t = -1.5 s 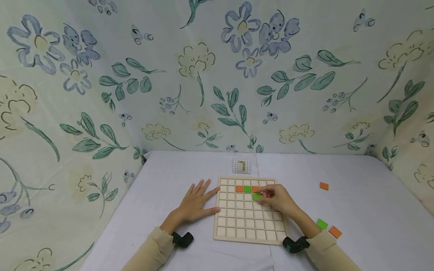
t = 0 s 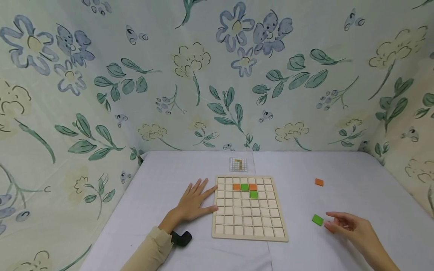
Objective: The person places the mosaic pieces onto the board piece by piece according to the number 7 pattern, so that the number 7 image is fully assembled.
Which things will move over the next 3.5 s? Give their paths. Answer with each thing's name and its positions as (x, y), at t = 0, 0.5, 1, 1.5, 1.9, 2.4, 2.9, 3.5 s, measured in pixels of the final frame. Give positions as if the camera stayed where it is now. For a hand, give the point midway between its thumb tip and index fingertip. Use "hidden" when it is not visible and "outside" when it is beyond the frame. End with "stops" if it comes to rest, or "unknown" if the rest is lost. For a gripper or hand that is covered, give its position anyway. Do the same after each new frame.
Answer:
orange square mosaic tile: (330, 226) (330, 226) (330, 226) (331, 227) (330, 227) (331, 226) (331, 217) (313, 204)
right hand: (331, 218) (339, 225) (339, 229) (338, 230) (338, 230) (337, 226) (339, 219) (319, 207)

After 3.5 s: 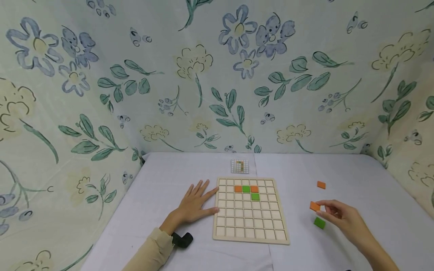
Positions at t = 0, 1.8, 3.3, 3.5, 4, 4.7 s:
orange square mosaic tile: (315, 206) (258, 201) (256, 205) stops
right hand: (321, 210) (262, 202) (261, 205) (261, 205) (265, 202) (293, 205)

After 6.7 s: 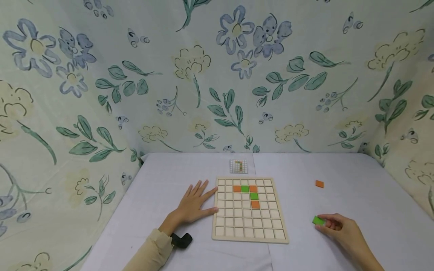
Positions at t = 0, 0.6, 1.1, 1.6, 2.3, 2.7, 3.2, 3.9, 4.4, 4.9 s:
green square mosaic tile: (319, 221) (318, 221) (319, 221) (319, 219) (305, 212) (290, 208) (275, 207) (260, 209) (257, 211) (257, 212)
right hand: (323, 224) (323, 225) (323, 225) (323, 222) (309, 214) (293, 211) (278, 209) (262, 211) (259, 212) (259, 212)

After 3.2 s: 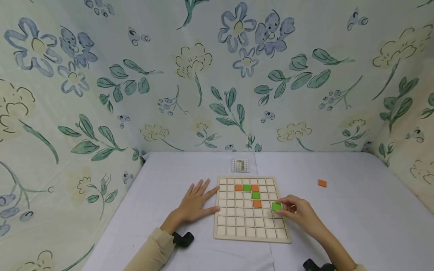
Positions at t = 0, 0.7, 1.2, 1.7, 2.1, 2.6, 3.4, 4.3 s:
green square mosaic tile: (277, 207) (262, 208) (258, 210) stops
right hand: (280, 208) (264, 210) (261, 211) (261, 212) (261, 213) (261, 213) (273, 203) (319, 182)

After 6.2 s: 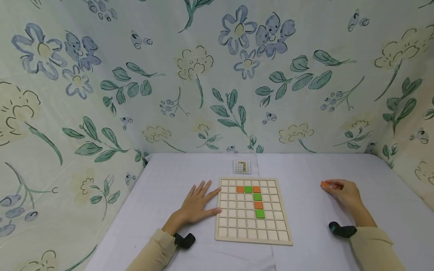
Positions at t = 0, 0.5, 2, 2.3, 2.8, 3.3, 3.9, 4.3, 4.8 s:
orange square mosaic tile: (325, 184) (325, 184) (302, 191) (291, 199) (274, 213) (268, 218) (266, 221) (264, 221) (262, 222)
right hand: (330, 186) (331, 185) (306, 193) (294, 201) (277, 214) (270, 220) (268, 222) (266, 223) (265, 225)

